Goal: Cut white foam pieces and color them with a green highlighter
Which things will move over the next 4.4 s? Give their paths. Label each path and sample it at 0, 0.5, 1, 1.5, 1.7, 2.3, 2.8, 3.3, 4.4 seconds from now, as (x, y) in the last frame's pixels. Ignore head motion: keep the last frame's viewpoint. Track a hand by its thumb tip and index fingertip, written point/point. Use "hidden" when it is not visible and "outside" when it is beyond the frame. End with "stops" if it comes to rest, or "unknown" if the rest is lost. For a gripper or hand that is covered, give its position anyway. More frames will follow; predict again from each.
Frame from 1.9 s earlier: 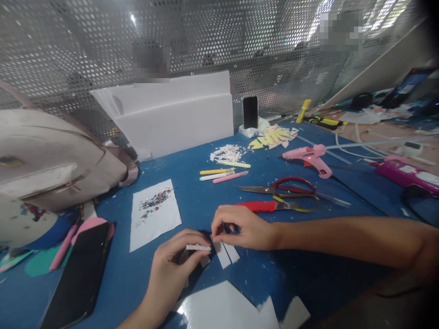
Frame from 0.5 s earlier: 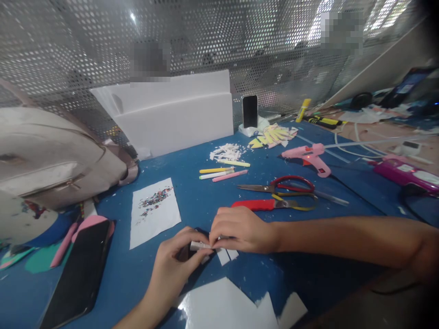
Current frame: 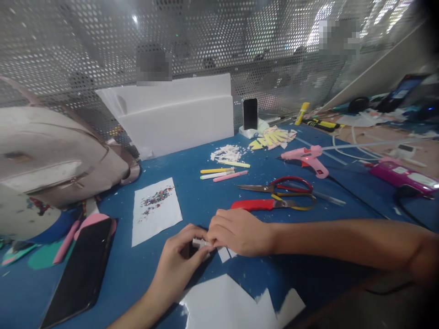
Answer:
white foam triangle: (200, 243) (200, 243) (201, 244) (200, 244) (201, 245) (200, 246) (191, 241) hidden (144, 249)
left hand: (212, 245)/(212, 243) (210, 244)/(210, 246) (210, 245)/(207, 244) (210, 244)/(208, 245) (210, 244)/(209, 245) (209, 245)/(207, 246) (202, 236)/(202, 226) unknown
right hand: (209, 245)/(211, 240) (213, 236)/(213, 237) (211, 243)/(210, 238) (210, 242)/(211, 238) (211, 242)/(211, 240) (213, 226)/(215, 227) (225, 159)/(220, 163) (227, 149)/(227, 142) (294, 258)/(281, 257)

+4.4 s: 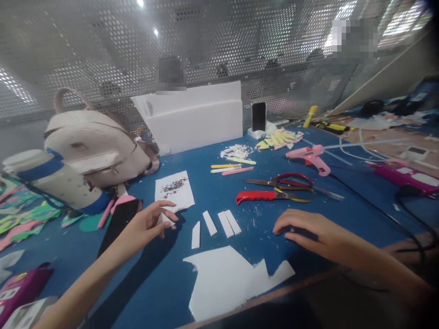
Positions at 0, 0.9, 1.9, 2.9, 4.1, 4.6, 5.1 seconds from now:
white foam triangle: (167, 218) (169, 243) (182, 235) (182, 236) (202, 207) (202, 189) (206, 195)
pink hot glue gun: (309, 155) (309, 155) (309, 155) (309, 155) (322, 135) (269, 154) (243, 187)
left hand: (173, 221)/(176, 206) (167, 255)/(172, 233) (176, 244)/(180, 227) (180, 245)/(182, 220) (201, 211)/(202, 200) (196, 188)/(197, 184) (203, 195)/(203, 190)
right hand: (287, 234)/(277, 235) (284, 242)/(274, 244) (284, 239)/(275, 243) (291, 239)/(281, 240) (322, 142)/(315, 150) (271, 166)/(269, 172) (249, 197)/(244, 193)

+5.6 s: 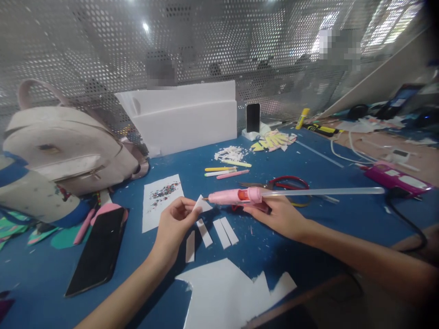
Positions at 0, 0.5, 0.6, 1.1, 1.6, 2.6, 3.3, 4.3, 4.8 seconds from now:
white foam triangle: (203, 205) (203, 205) (203, 205) (203, 204) (203, 204) (204, 204) (204, 205) (190, 197) (196, 202)
pink hot glue gun: (239, 196) (239, 199) (239, 199) (237, 204) (237, 205) (236, 206) (235, 206) (249, 187) (241, 200)
left hand: (199, 206)/(199, 202) (199, 206)/(198, 201) (199, 205)/(198, 201) (199, 206)/(197, 202) (199, 206)/(198, 202) (199, 206)/(198, 203) (199, 207)/(199, 203) (182, 207)/(188, 207) (183, 217)/(192, 213)
right hand: (246, 207)/(239, 198) (245, 209)/(241, 201) (245, 208)/(241, 201) (245, 211)/(241, 208) (244, 210)/(238, 206) (243, 211)/(239, 208) (243, 211)/(238, 210) (253, 201)/(253, 207) (249, 213)/(243, 209)

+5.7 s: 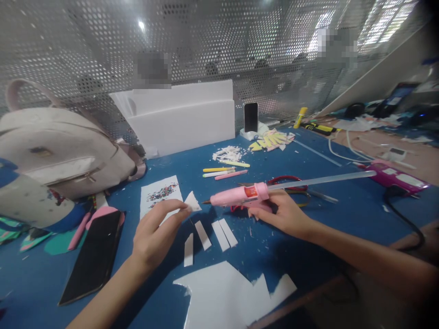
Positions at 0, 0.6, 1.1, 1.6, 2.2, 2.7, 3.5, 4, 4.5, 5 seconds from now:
white foam triangle: (192, 202) (193, 203) (193, 202) (187, 218) (159, 254) (162, 254) (162, 254) (160, 254) (170, 255) (171, 255)
pink hot glue gun: (244, 196) (240, 200) (251, 181) (264, 164) (265, 167) (296, 139) (301, 150) stops
left hand: (177, 216)/(189, 214) (179, 215)/(191, 215) (183, 209)/(187, 208) (180, 211)/(179, 209) (156, 249)/(156, 242) (178, 275)/(181, 255) (184, 312)/(184, 263) (158, 254)/(162, 227) (163, 258)/(162, 228) (172, 264)/(174, 222)
right hand: (249, 209)/(246, 208) (247, 214)/(240, 207) (255, 196)/(255, 203) (265, 174)/(265, 184) (267, 177)/(265, 185) (295, 150)/(296, 148) (308, 165)/(310, 158) (331, 197)/(321, 189) (239, 242)/(229, 236) (191, 270)/(180, 231)

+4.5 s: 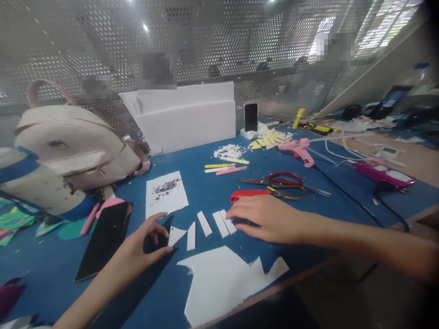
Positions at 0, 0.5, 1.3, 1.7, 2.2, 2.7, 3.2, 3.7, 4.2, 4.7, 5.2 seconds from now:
white foam triangle: (176, 236) (177, 236) (175, 220) stops
red utility knife: (250, 193) (250, 193) (250, 193) (250, 193) (250, 193) (250, 193) (250, 193) (250, 193) (250, 193) (249, 196) (282, 229)
jagged white foam sheet: (219, 279) (219, 279) (219, 279) (219, 279) (219, 279) (219, 279) (219, 281) (226, 247) (218, 255) (217, 256) (225, 249)
white foam strip: (204, 224) (204, 224) (203, 218) (195, 218) stops
white foam strip: (221, 225) (221, 225) (221, 225) (221, 225) (218, 221) (201, 215) stops
white foam strip: (229, 223) (229, 223) (229, 223) (229, 223) (223, 216) (206, 211) (214, 212) stops
left hand: (168, 242)/(167, 216) (176, 249)/(178, 210) (181, 236)/(178, 204) (181, 233)/(178, 205) (180, 233)/(178, 205) (179, 233)/(177, 205) (177, 232)/(181, 211) (181, 253)/(188, 232) (201, 259)/(209, 239) (193, 261)/(203, 256) (223, 293)/(237, 254)
right hand: (238, 226)/(228, 222) (193, 252)/(184, 219) (206, 234)/(193, 203) (203, 231)/(190, 201) (222, 232)/(212, 210) (205, 225)/(194, 203) (269, 297)/(256, 261) (264, 233)/(254, 222) (255, 246)/(244, 228) (253, 201)/(246, 194) (270, 236)/(265, 230)

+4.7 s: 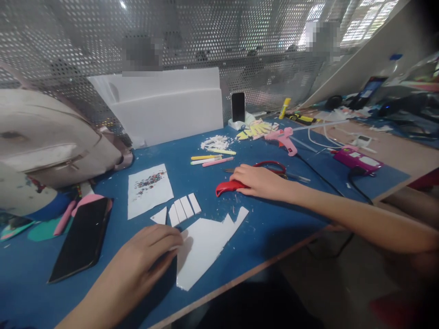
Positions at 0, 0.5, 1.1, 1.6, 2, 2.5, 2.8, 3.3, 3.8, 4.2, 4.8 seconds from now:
red utility knife: (235, 186) (262, 215) (269, 244) (278, 254) (285, 260) (294, 265) (296, 267) (261, 220) (250, 210) (237, 156) (247, 148)
jagged white foam sheet: (202, 245) (210, 237) stops
small notched white foam offcut: hidden hidden hidden hidden hidden (239, 226) (239, 226) (238, 225) (232, 210) hidden hidden
left hand: (175, 253)/(187, 247) (207, 279)/(220, 242) (188, 263)/(216, 247) (195, 259)/(219, 241) (193, 259)/(218, 239) (194, 260)/(219, 242) (193, 261)/(219, 242) (195, 262)/(217, 242) (195, 265)/(216, 245) (196, 268)/(213, 248) (162, 248)/(175, 244)
right hand: (238, 190)/(232, 184) (251, 222)/(245, 216) (253, 242)/(239, 234) (260, 249)/(246, 246) (263, 254)/(251, 249) (270, 254)/(263, 258) (281, 261)/(277, 266) (246, 230)/(237, 213) (237, 208)/(230, 211) (227, 158)/(223, 146) (226, 147)/(219, 148)

